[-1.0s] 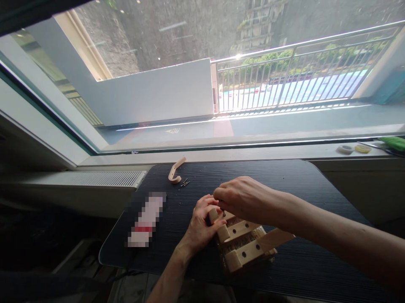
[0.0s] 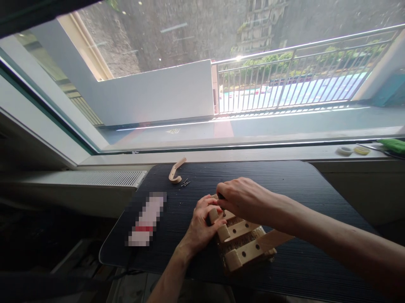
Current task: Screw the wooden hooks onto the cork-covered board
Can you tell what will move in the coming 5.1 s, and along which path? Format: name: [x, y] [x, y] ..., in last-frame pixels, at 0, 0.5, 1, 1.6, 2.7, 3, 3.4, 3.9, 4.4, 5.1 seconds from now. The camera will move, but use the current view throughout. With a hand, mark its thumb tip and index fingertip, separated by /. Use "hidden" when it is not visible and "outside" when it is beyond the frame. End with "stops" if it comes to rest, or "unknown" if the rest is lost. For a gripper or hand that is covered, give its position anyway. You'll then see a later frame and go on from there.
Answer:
right hand: [219, 201]/[225, 201] [224, 207]/[227, 210] [217, 200]/[225, 201] [221, 204]/[227, 205] [221, 204]/[225, 204] [225, 210]/[225, 212] [216, 203]/[223, 203] [225, 210]/[218, 210] [217, 201]/[224, 202] [221, 207]/[224, 208]

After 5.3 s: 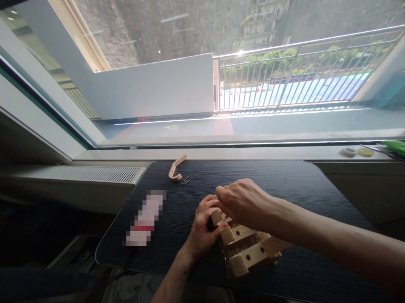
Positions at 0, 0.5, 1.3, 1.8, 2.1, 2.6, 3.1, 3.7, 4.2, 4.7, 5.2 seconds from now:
right hand: [224, 204]/[226, 205] [227, 208]/[229, 211] [222, 199]/[229, 205] [221, 212]/[222, 211] [221, 196]/[228, 198] [231, 212]/[230, 213] [224, 201]/[232, 203] [225, 212]/[222, 216] [226, 210]/[227, 211] [225, 210]/[224, 216] [231, 212]/[224, 209]

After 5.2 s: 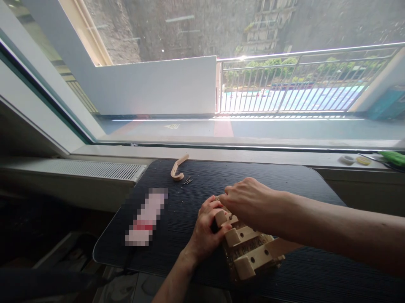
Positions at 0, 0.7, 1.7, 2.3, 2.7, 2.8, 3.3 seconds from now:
cork-covered board with wooden hooks: [247, 243] [254, 231] [270, 244] [237, 188] [218, 174] [215, 173] [218, 176]
black-handled screwdriver: hidden [267, 193] [303, 229] [284, 196] [251, 183] [250, 188] [248, 192]
left hand: [228, 226]/[227, 217] [233, 241]/[234, 221] [258, 257]/[249, 225] [231, 193]/[223, 178] [214, 182]/[208, 170] [211, 181]/[205, 171] [209, 184]/[207, 175]
right hand: [238, 213]/[230, 211] [269, 196]/[263, 196] [319, 241]/[307, 226] [289, 207]/[282, 191] [254, 189]/[255, 182] [251, 194]/[252, 186] [250, 198]/[250, 191]

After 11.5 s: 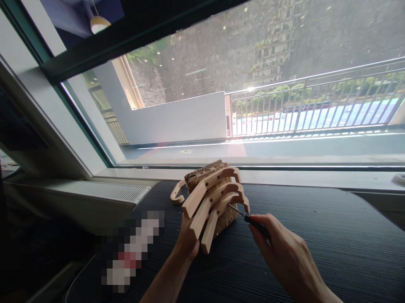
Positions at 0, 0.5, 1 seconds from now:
right hand: [255, 229]/[252, 221] [257, 226]/[257, 214] [257, 226]/[256, 219]

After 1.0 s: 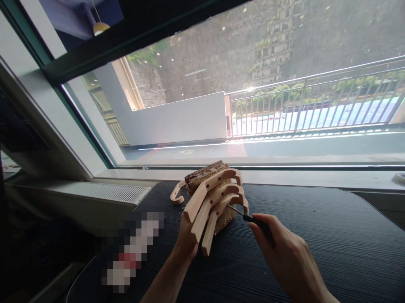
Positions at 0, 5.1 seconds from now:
right hand: [256, 226]/[255, 219] [253, 230]/[247, 218]

